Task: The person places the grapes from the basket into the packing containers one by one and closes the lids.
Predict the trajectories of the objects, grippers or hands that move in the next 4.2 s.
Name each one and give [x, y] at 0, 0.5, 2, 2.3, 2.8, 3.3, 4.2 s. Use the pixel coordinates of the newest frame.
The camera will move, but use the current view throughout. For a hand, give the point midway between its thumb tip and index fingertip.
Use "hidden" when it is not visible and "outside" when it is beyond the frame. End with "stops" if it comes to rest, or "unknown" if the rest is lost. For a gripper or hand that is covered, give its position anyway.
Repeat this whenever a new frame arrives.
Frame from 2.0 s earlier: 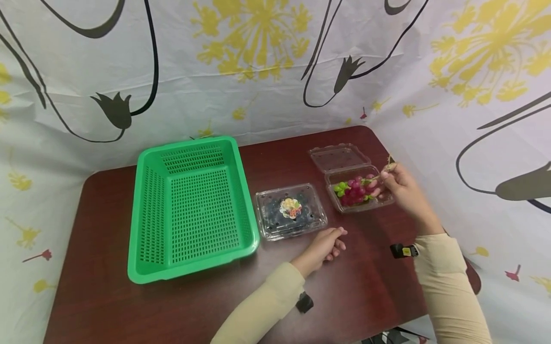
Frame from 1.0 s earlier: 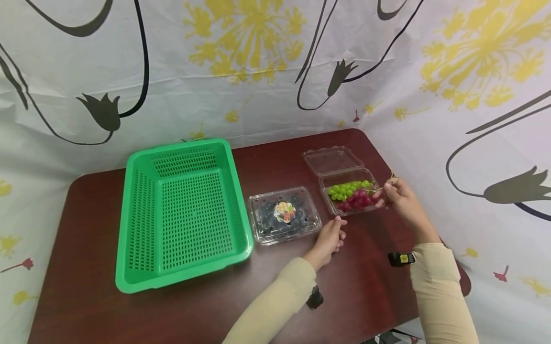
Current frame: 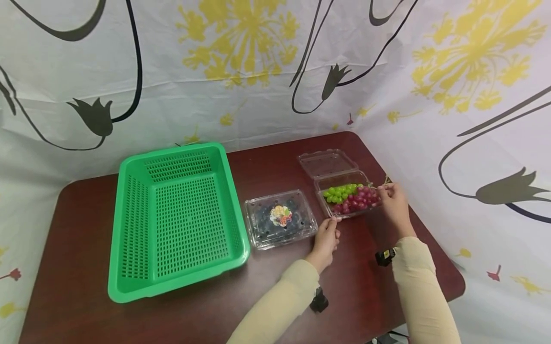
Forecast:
bunch of red grapes: [358, 200] [353, 201] [346, 204] [346, 204] [347, 204] [351, 202] [351, 202]
right hand: [385, 187] [375, 190] [358, 197] [358, 195] [360, 195] [358, 179] [362, 165]

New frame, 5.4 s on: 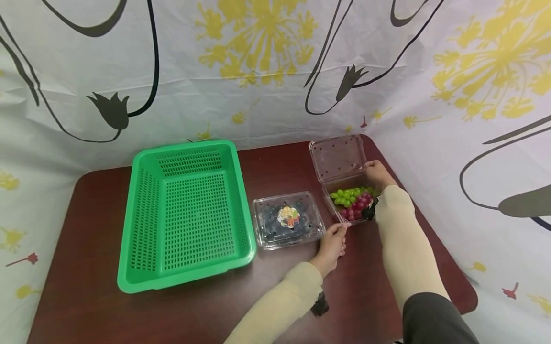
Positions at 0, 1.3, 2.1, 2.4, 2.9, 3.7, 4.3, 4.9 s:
clear plastic clamshell container without a label: [347, 187] [355, 191] [358, 195] [358, 196] stops
right hand: [369, 172] [389, 146] [401, 160] [405, 169] [405, 187] [398, 208] stops

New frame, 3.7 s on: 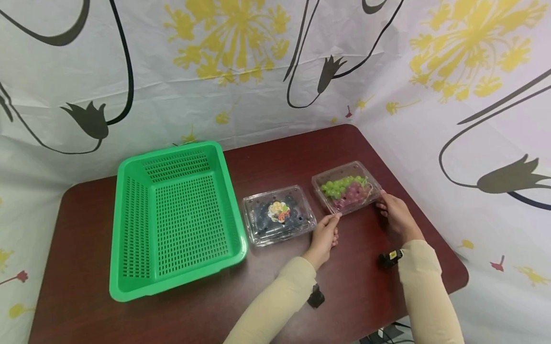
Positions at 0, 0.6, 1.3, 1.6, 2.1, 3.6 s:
left hand: [346, 216] [345, 215] [344, 217] [344, 218] [346, 216] [345, 197]
right hand: [385, 194] [384, 193] [386, 195] [386, 195] [385, 195] [395, 179]

